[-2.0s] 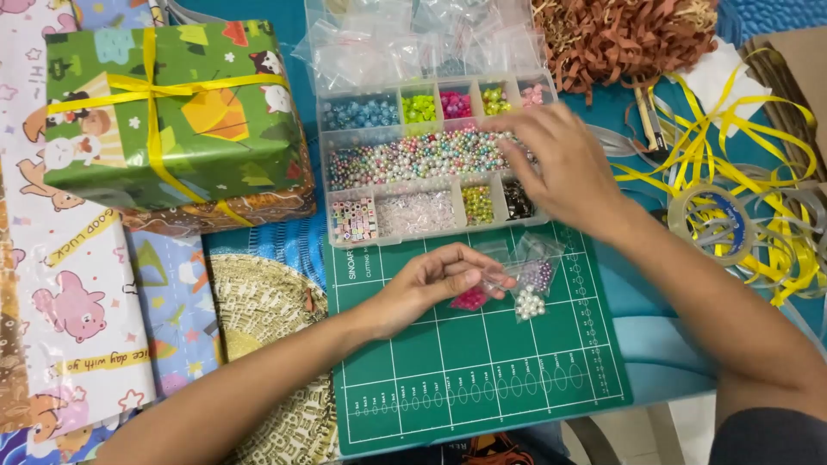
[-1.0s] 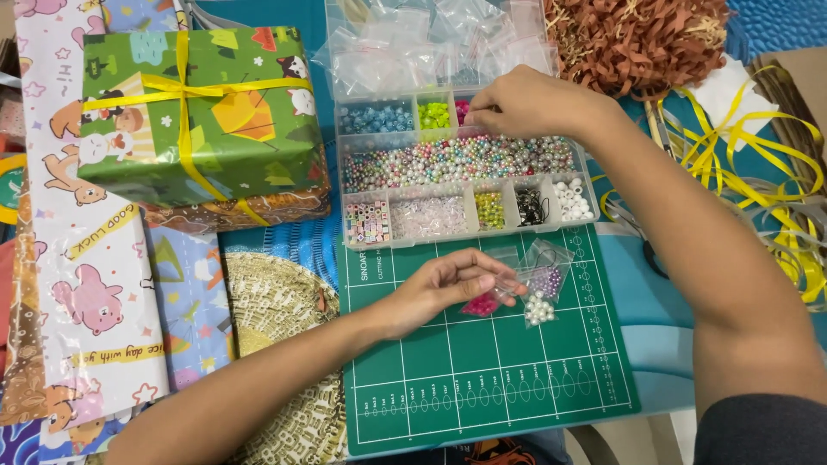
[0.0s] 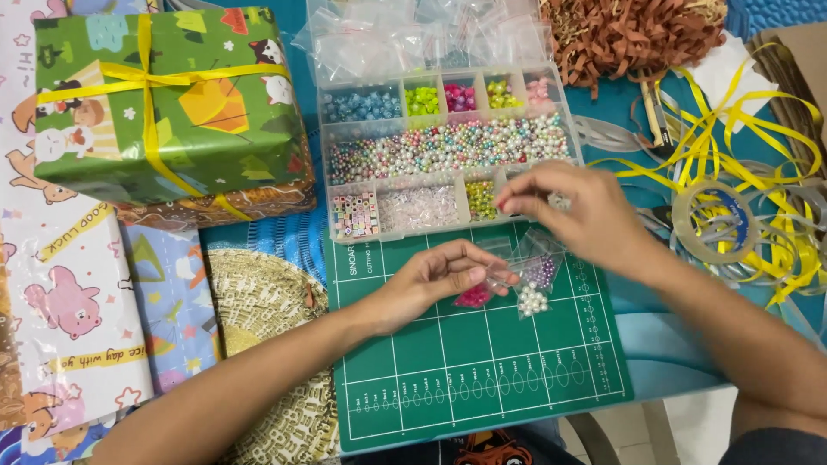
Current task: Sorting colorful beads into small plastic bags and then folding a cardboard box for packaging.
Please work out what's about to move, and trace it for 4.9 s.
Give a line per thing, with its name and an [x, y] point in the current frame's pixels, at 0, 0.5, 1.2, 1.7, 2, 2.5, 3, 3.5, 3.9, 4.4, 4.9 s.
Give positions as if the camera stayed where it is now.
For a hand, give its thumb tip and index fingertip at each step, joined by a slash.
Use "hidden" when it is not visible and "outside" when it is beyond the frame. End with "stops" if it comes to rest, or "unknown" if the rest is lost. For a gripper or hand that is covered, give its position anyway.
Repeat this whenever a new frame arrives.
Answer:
pink bead: [500, 209] [507, 267] [503, 269] [512, 260] hidden hidden hidden hidden hidden hidden hidden
left hand: [482, 272]/[505, 263] [482, 271]/[502, 263] [482, 274]/[495, 263] stops
right hand: [503, 205]/[500, 201] [507, 265]/[504, 260] [505, 264]/[500, 259] [513, 261]/[503, 248] [511, 264]/[503, 230] [506, 240]/[499, 229] [490, 66]/[486, 76] [456, 79]/[460, 85] [457, 91]/[461, 100] [454, 99]/[457, 113] [447, 109]/[455, 118]

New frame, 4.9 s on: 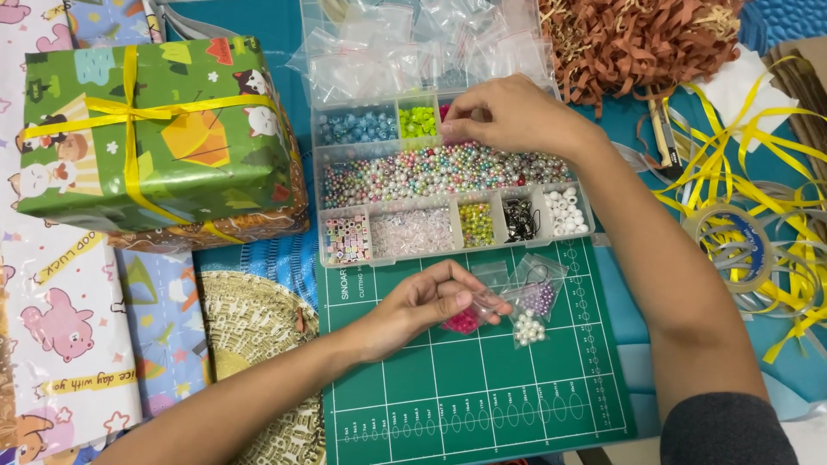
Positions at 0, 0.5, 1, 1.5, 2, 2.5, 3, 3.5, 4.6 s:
pink bead: hidden hidden hidden [500, 254] [503, 291] [494, 291] [493, 293] hidden hidden
left hand: [467, 294]/[480, 296] [467, 295]/[482, 297] [466, 297]/[482, 298] [467, 295]/[485, 282] [470, 298]/[485, 286] [469, 297]/[485, 284] [470, 298]/[485, 282] [468, 299]/[487, 282] [469, 302]/[488, 265]
right hand: [441, 132]/[450, 140] [445, 128]/[448, 135] [445, 112]/[448, 120] [502, 259]/[496, 248] [503, 288]/[497, 283] [504, 289]/[492, 281] [502, 290]/[488, 282] [501, 291]/[491, 285] [495, 311]/[486, 300]

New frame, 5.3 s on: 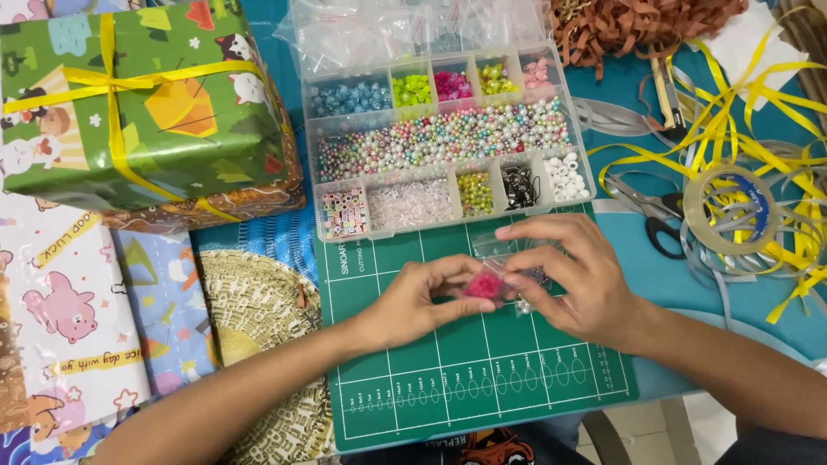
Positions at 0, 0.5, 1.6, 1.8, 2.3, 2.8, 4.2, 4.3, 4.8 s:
left hand: [495, 312]/[502, 284] [455, 252]/[491, 228] [479, 271]/[502, 266] [478, 270]/[502, 267] [473, 270]/[503, 260] [473, 269]/[503, 259] stops
right hand: [507, 278]/[503, 269] [504, 269]/[505, 262] [497, 272]/[482, 275] [499, 271]/[480, 274] [441, 49]/[434, 35] [433, 62]/[425, 54] [440, 100]/[442, 96] stops

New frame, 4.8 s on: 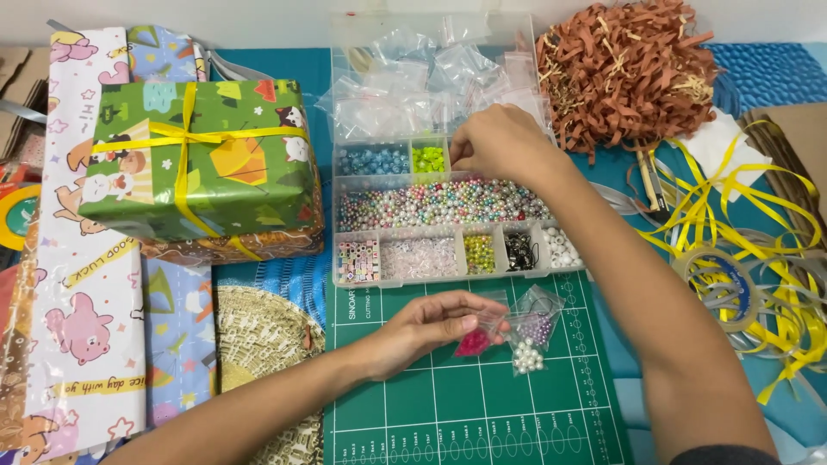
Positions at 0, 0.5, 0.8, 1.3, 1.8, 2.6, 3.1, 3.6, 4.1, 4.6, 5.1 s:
pink bead: hidden hidden hidden hidden hidden hidden hidden [470, 178] [508, 284] [502, 288] hidden
right hand: [454, 168]/[452, 166] [456, 168]/[455, 168] [461, 160]/[466, 150] [460, 176]/[463, 172] [466, 168]/[466, 168] [458, 165]/[456, 164] [457, 165]/[454, 163] [475, 184]/[477, 175] [510, 288]/[505, 279] [505, 290]/[501, 280] [499, 304]/[488, 299]

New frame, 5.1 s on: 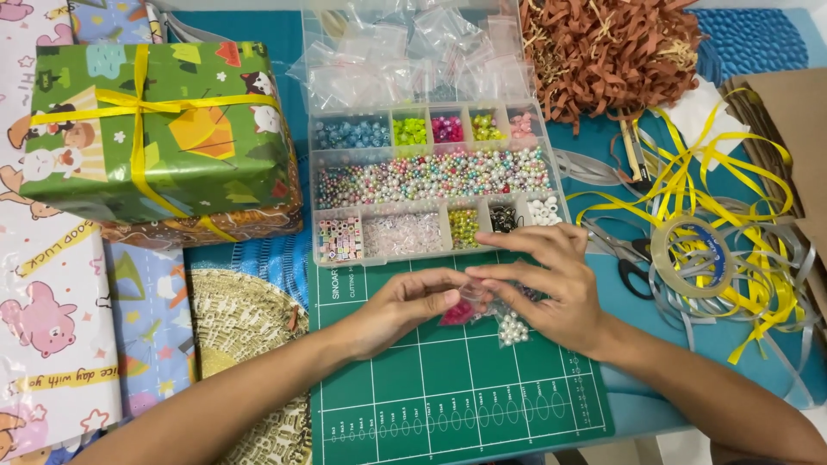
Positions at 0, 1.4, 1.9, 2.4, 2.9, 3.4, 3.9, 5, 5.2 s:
small plastic bag of pink beads: [463, 306] [462, 309] [461, 309] [462, 305] [463, 305] [475, 310] [460, 329] [474, 295] [473, 293]
left hand: [460, 295]/[481, 283] [460, 295]/[489, 287] [460, 296]/[489, 288] [460, 291]/[488, 284] [461, 292]/[486, 282] [459, 306]/[482, 279] [440, 287]/[462, 271] [474, 313]/[490, 307] [470, 303]/[491, 307]
right hand: [485, 278]/[474, 273] [455, 178]/[445, 158] [454, 173]/[450, 166] [494, 279]/[495, 269] [492, 288]/[489, 280] [488, 323]/[493, 314] [471, 340]/[476, 335] [498, 268]/[490, 267] [493, 279]/[489, 272]

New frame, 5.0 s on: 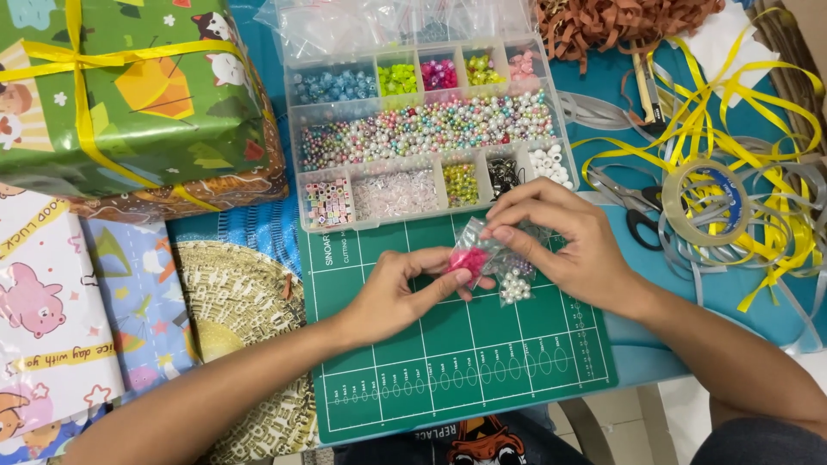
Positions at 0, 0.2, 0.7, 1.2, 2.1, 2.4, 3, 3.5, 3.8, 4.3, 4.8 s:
small plastic bag of pink beads: [470, 257] [470, 254] [484, 245] [465, 278] [444, 255] [445, 256] [452, 255] [471, 258] [480, 272] stops
pink bead: hidden hidden hidden hidden hidden hidden [471, 125] [528, 229] [506, 256] [501, 250] hidden
left hand: [471, 275]/[488, 268] [466, 265]/[489, 268] [467, 272]/[479, 266] [457, 268]/[483, 265] [432, 226]/[471, 225] [433, 228]/[473, 226] [443, 233]/[477, 220] [464, 237]/[496, 228] [478, 269]/[502, 253] stops
right hand: [496, 227]/[486, 226] [491, 239]/[486, 231] [507, 218]/[502, 219] [476, 260]/[472, 259] [447, 75]/[450, 84] [452, 83]/[447, 81] [472, 132]/[474, 121] [524, 235]/[519, 224] [503, 256]/[494, 250] [506, 250]/[490, 237] [505, 253]/[492, 230]

